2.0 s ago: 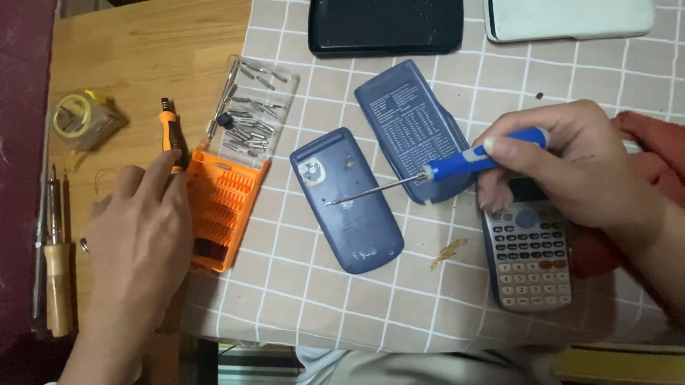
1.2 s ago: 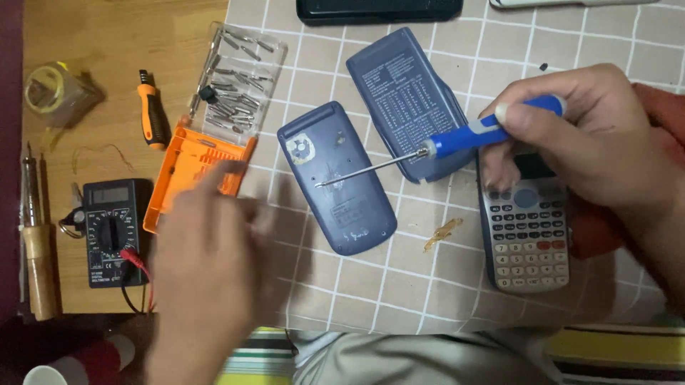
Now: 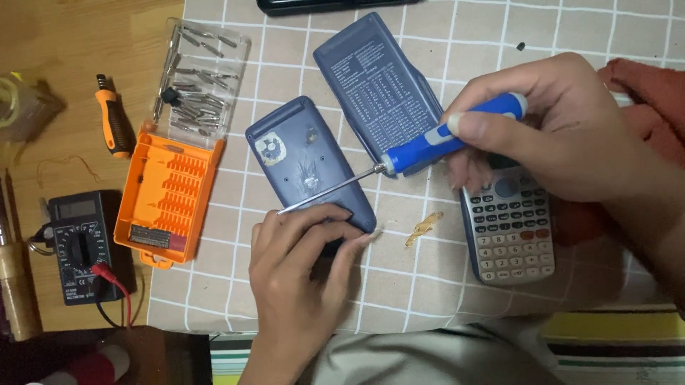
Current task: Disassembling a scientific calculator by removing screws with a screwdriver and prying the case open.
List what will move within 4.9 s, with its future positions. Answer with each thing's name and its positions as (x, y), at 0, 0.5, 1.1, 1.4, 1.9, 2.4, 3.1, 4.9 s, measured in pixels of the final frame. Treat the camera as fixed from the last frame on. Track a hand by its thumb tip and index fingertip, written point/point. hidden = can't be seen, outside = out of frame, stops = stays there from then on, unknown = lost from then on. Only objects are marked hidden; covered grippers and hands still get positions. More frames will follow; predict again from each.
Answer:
blue and grey screwdriver: (422, 149) (419, 155) (418, 157) (416, 158) (430, 145) (470, 104) (438, 175) hidden
left hand: (365, 230)/(358, 234) (368, 230)/(359, 232) (364, 251)/(360, 228) (351, 254)/(357, 233) (349, 259)/(357, 236) (362, 245)/(333, 213) (360, 240)/(338, 212) (361, 236)/(340, 212)
right hand: (450, 126)/(443, 148) (450, 129)/(440, 151) (446, 129)/(440, 154) (446, 128)/(440, 154) (444, 140)/(437, 131) (513, 61)/(484, 80) (444, 173)/(450, 149) unknown

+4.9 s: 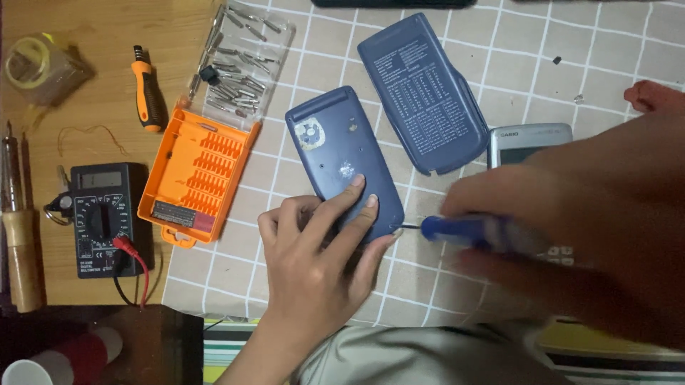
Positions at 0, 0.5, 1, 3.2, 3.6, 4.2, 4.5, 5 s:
blue and grey screwdriver: hidden (502, 196) (498, 184) hidden (437, 254) (544, 216) (527, 193) (510, 194)

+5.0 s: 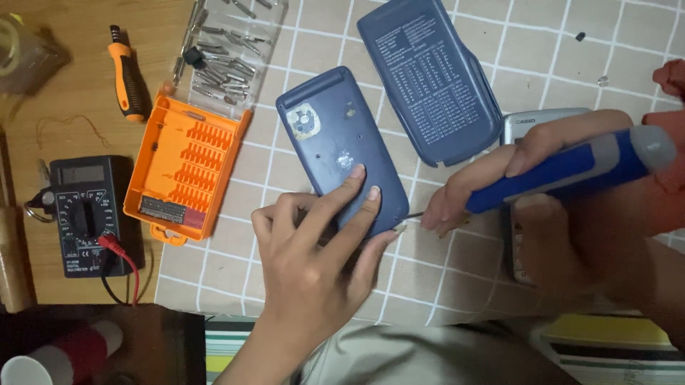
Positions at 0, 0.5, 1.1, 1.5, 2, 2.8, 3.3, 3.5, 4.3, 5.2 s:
blue and grey screwdriver: (524, 185) (517, 204) (437, 228) (481, 246) (468, 226) (443, 264) (439, 276) (444, 284) (466, 320) (484, 283)
blue-backed calculator with worn sticker: (342, 155) (341, 157) (340, 160) (339, 160) (360, 152) stops
left hand: (395, 229)/(378, 198) (395, 229)/(378, 200) (385, 232)/(379, 199) (395, 232)/(378, 202) (434, 287)/(416, 203) (538, 255)/(524, 236) (363, 286)/(485, 219) (363, 287)/(453, 232) (557, 327)/(492, 315) (543, 296)/(545, 281)
right hand: (506, 174)/(454, 224) (495, 213)/(493, 196) (385, 244)/(391, 232) (412, 211)/(467, 249) (405, 207)/(459, 248) (420, 260)/(403, 207) (424, 274)/(414, 237) (445, 299)/(462, 270) (441, 368)/(485, 289) (453, 317)/(444, 238)

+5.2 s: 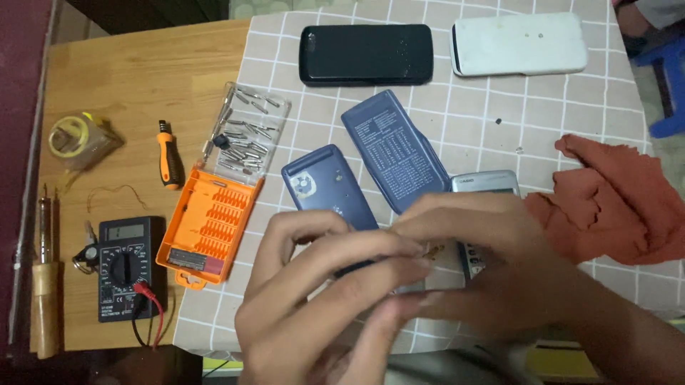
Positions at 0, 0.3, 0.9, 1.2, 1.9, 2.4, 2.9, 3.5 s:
blue and grey screwdriver: (407, 280) (405, 284) (413, 311) (405, 287) (412, 280) (456, 277) (519, 151) (492, 243)
blue-backed calculator with worn sticker: (333, 205) (333, 205) (333, 205) (333, 205) (333, 205) (333, 205) (347, 199) (343, 213)
left hand: (419, 275)/(426, 271) (462, 294)/(427, 242) (418, 308)/(434, 286) (433, 286)/(401, 297) (432, 287)/(435, 262) (446, 289)/(458, 254) (410, 296)/(383, 247) (408, 309)/(374, 262)
right hand: (397, 309)/(392, 259) (417, 309)/(421, 280) (392, 320)/(424, 294) (386, 310)/(399, 269) (396, 289)/(414, 277) (399, 299)/(425, 295) (477, 146)/(491, 197) (460, 252)/(491, 267)

